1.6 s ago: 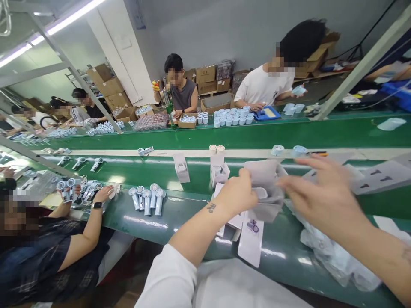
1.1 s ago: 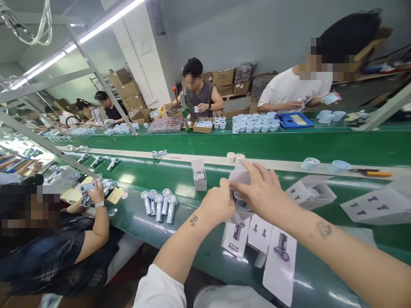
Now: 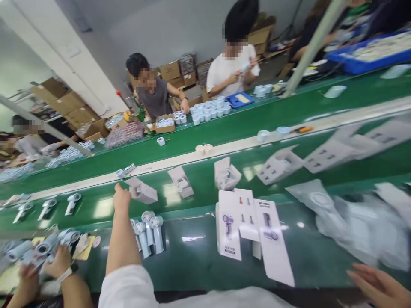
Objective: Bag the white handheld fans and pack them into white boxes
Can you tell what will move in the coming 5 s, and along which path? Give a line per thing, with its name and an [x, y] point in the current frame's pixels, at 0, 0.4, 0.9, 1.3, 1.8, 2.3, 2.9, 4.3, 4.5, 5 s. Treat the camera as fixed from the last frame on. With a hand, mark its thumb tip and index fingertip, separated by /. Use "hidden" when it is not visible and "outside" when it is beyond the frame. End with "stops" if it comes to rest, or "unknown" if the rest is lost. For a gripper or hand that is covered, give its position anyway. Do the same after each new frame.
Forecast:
white fan box: [274, 241] [267, 233] [280, 203] [287, 210] [291, 217] [286, 203] [309, 212] [249, 198] [208, 212] [131, 197]
white fan box: [247, 216] [247, 216] [252, 210] [296, 242] stops
bagged handheld fan: [321, 205] [321, 205] [321, 204] [402, 201] [363, 229] [340, 202] [328, 217] [257, 203] [207, 219] [128, 198]
left hand: [129, 190]/[125, 185] [277, 272]/[299, 276] [313, 230]/[332, 213] [327, 240]/[295, 192] [327, 250]/[300, 200] [324, 232]/[295, 191] [334, 239]/[310, 197] [250, 203]/[239, 187] [192, 211]/[193, 204] [115, 193]/[115, 194]

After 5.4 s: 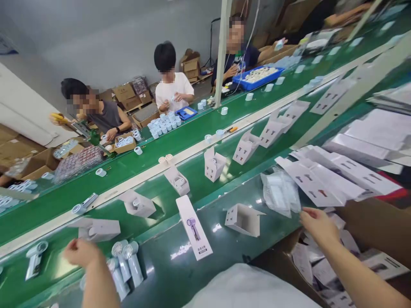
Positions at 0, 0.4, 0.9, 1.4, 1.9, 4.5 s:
white fan box: [244, 220] [244, 220] [244, 220] [244, 220] [247, 209] [87, 239]
white fan box: [193, 227] [193, 227] [193, 227] [193, 227] [193, 227] [212, 219]
bagged handheld fan: [276, 192] [283, 192] [316, 207] [378, 217] [269, 232] hidden
left hand: [82, 231]/[83, 234] [224, 226]/[225, 227] [295, 221]/[308, 207] [339, 229]/[328, 201] [241, 230]/[223, 219] [134, 238]/[128, 231]

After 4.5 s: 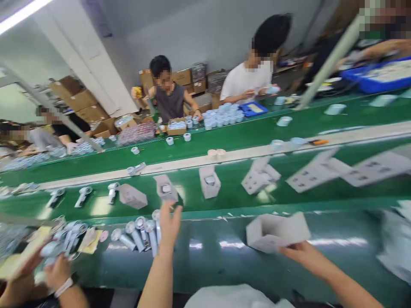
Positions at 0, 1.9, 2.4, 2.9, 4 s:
white fan box: [276, 233] [397, 256] [368, 263] [394, 305] outside
bagged handheld fan: [397, 248] [233, 225] [235, 222] [245, 222] [243, 230]
left hand: [185, 211]/[178, 202] [261, 220]/[254, 214] [261, 217]/[254, 212] [310, 250]/[282, 224] [286, 281]/[275, 263]
right hand: [279, 241]/[273, 228] [325, 232]/[340, 222] [298, 232]/[302, 220] [290, 260]/[284, 239] [283, 269]/[275, 248]

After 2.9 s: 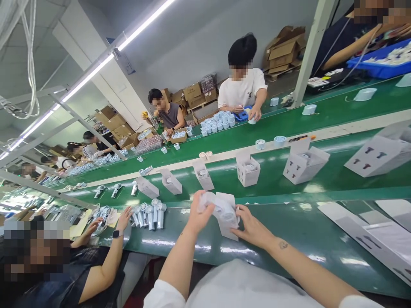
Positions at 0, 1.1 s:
white fan box: [227, 218] [219, 220]
bagged handheld fan: [218, 208] [225, 222]
left hand: [217, 206]/[209, 193] [225, 239]/[224, 230]
right hand: [233, 228]/[232, 214] [228, 234]/[226, 220]

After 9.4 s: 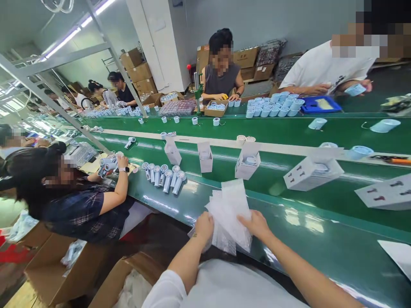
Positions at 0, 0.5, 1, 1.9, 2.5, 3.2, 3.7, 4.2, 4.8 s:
stack of bubble bags: [226, 216] [228, 207] [230, 194] stops
white handheld fan: [179, 181] [179, 181] [181, 178] [243, 210] [254, 214] [257, 218] [262, 224] [272, 226] [288, 229]
translucent bubble bag: hidden hidden hidden [220, 201] [227, 192] [252, 188] [264, 207] [250, 189] [266, 194]
left hand: [210, 216]/[207, 218] [218, 235]/[224, 233] [180, 189]/[176, 191] [209, 196]/[210, 195] [226, 191]/[224, 182] [236, 194]/[235, 197] [249, 196]/[245, 195] [246, 204]/[249, 207] [276, 219]/[275, 225]
right hand: [239, 216]/[244, 214] [241, 211]/[245, 211] [225, 216]/[224, 213] [239, 204]/[238, 205] [250, 210]/[248, 208] [251, 210]/[249, 207] [261, 219]/[251, 212] [266, 216]/[268, 213] [281, 222]/[285, 226]

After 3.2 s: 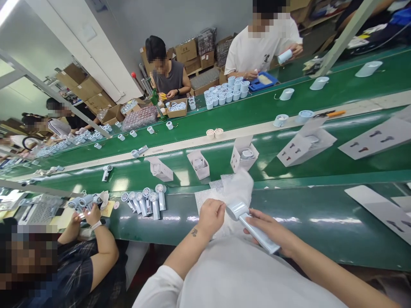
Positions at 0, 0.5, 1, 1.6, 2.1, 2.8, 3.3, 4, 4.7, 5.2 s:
white fan box: [379, 212] [379, 212] [379, 212] [379, 212] [379, 212] [363, 187] [329, 190] [284, 194] [151, 164] [161, 167]
white handheld fan: [252, 226] [259, 234] [269, 234] [284, 235] [301, 208] [328, 165] [309, 181] [290, 196] hidden hidden
translucent bubble bag: [236, 192] [253, 207] [235, 194] [251, 196] [290, 206] [318, 165] hidden hidden hidden hidden
left hand: [224, 205]/[224, 207] [237, 201]/[233, 198] [237, 214]/[241, 215] [269, 225]/[271, 231] unknown
right hand: [244, 218]/[241, 211] [256, 228]/[244, 217] [260, 223]/[259, 214] [274, 222]/[279, 226] [312, 216]/[309, 229] [394, 190]/[391, 195] [295, 206]/[301, 210] [294, 214]/[293, 193] unknown

